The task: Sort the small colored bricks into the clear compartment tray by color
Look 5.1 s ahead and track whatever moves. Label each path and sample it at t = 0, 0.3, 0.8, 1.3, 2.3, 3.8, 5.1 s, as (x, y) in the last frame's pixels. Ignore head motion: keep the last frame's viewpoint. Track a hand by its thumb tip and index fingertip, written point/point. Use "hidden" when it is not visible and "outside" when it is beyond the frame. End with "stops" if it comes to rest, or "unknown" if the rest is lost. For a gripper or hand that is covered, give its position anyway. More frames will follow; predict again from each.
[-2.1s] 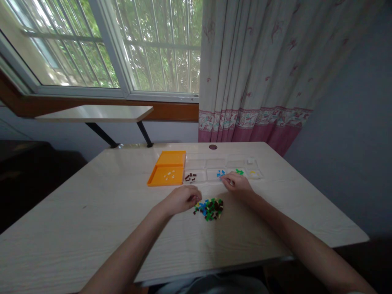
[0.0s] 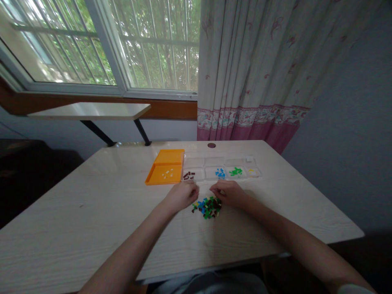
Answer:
small blue brick: hidden hidden (207, 192) (215, 183) (220, 178) hidden hidden
small yellow brick: hidden hidden hidden hidden (196, 201) (206, 193) (222, 177)
left hand: (196, 194)/(196, 196) (204, 191)/(205, 192) (206, 192)/(207, 193) (197, 196)/(193, 198) (192, 198)/(195, 200) (205, 192)/(206, 195) (195, 200)/(192, 202)
right hand: (214, 191)/(212, 193) (211, 193)/(209, 192) (210, 194)/(207, 193) (216, 186)/(215, 187) (222, 181)/(221, 181) (209, 196)/(209, 195) (224, 178)/(221, 178)

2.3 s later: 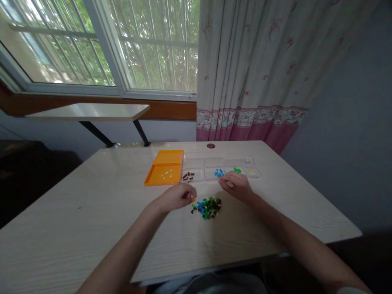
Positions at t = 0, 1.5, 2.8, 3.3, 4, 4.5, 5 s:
small yellow brick: (195, 202) (205, 194) (221, 178) (223, 176) (251, 170) hidden hidden
left hand: (191, 199)/(194, 200) (204, 193)/(205, 195) (194, 201)/(191, 202) (189, 206)/(189, 206) (190, 199)/(191, 201) (206, 188)/(204, 189) (208, 191)/(206, 192)
right hand: (221, 181)/(220, 182) (208, 197)/(208, 195) (223, 179)/(220, 179) (225, 177)/(222, 177) (255, 169)/(253, 170) (211, 190)/(210, 189) (210, 193)/(208, 193)

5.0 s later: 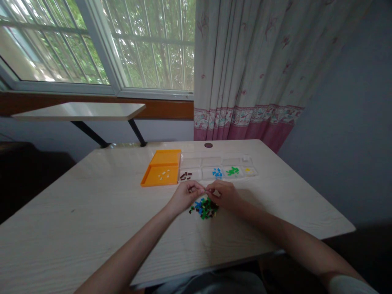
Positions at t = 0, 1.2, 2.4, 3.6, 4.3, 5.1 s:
small green brick: (205, 191) (229, 170) hidden hidden hidden hidden
small brown brick: (190, 212) hidden (205, 190) (190, 177) (182, 174) hidden
left hand: (206, 191)/(204, 192) (188, 203)/(189, 206) (204, 190)/(205, 192) (189, 180)/(190, 179) (181, 174)/(182, 174) (202, 194)/(205, 193)
right hand: (208, 193)/(206, 192) (230, 169)/(230, 169) (208, 192)/(206, 191) (218, 195)/(217, 196) (220, 195)/(215, 199) (213, 193)/(213, 193)

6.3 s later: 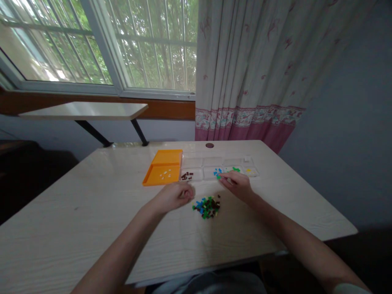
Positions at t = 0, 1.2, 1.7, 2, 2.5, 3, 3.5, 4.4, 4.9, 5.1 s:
small green brick: (219, 177) (232, 169) hidden hidden hidden hidden hidden hidden hidden hidden
small brown brick: hidden hidden (201, 191) (203, 191) (205, 193) (205, 190) (189, 176) (185, 173) hidden hidden
left hand: (190, 197)/(192, 199) (194, 197)/(197, 197) (199, 191)/(200, 192) (201, 193)/(201, 194) (203, 194)/(202, 194) (203, 190)/(204, 190) (188, 179)/(189, 178) (184, 175)/(185, 173) (203, 194)/(207, 193) (204, 194)/(206, 192)
right hand: (221, 180)/(217, 177) (234, 170)/(232, 168) (224, 177)/(221, 176) (209, 194)/(205, 189) (209, 195)/(206, 193) (210, 193)/(207, 190) (214, 198)/(212, 198) (215, 195)/(213, 195) (210, 192)/(212, 190) (209, 192)/(209, 190)

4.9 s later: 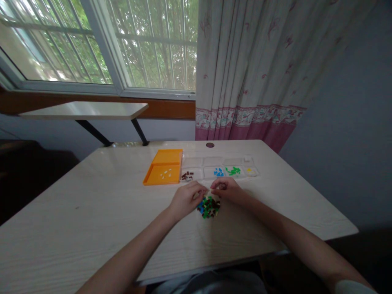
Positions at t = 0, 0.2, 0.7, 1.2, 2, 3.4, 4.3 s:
small white brick: (210, 190) (209, 190) (209, 191) (193, 175) (157, 168) hidden hidden
small brown brick: hidden hidden hidden (220, 196) (219, 196) (208, 191) (191, 174)
left hand: (203, 193)/(208, 192) (204, 193)/(207, 192) (207, 196)/(210, 194) (192, 179)/(192, 177) (156, 171)/(156, 169) (204, 194)/(207, 192) (188, 178)/(190, 175)
right hand: (211, 192)/(212, 190) (209, 191)/(210, 189) (209, 195)/(210, 188) (224, 196)/(223, 196) (223, 196)/(221, 196) (212, 194)/(209, 194) (220, 202)/(219, 202)

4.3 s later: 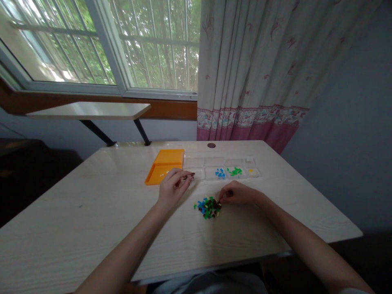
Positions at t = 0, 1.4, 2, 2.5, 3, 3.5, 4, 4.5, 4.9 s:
long brown brick: (219, 202) (212, 190) (206, 186) (199, 176) (197, 175) (191, 170) hidden hidden hidden
small white brick: hidden hidden hidden hidden hidden hidden hidden (210, 190) (194, 174)
left hand: (190, 178)/(191, 175) (208, 193)/(211, 190) (203, 187)/(206, 186) (197, 179)/(199, 177) (196, 178)/(196, 176) (189, 173)/(189, 172) (206, 191)/(208, 190) (207, 191)/(208, 191) (193, 176)/(193, 176)
right hand: (222, 202)/(221, 202) (214, 189)/(213, 193) (213, 191)/(211, 192) (216, 195)/(207, 194) (217, 194)/(217, 192) (218, 192)/(216, 192) (213, 187)/(214, 190) (212, 189)/(212, 191) (215, 197)/(213, 198)

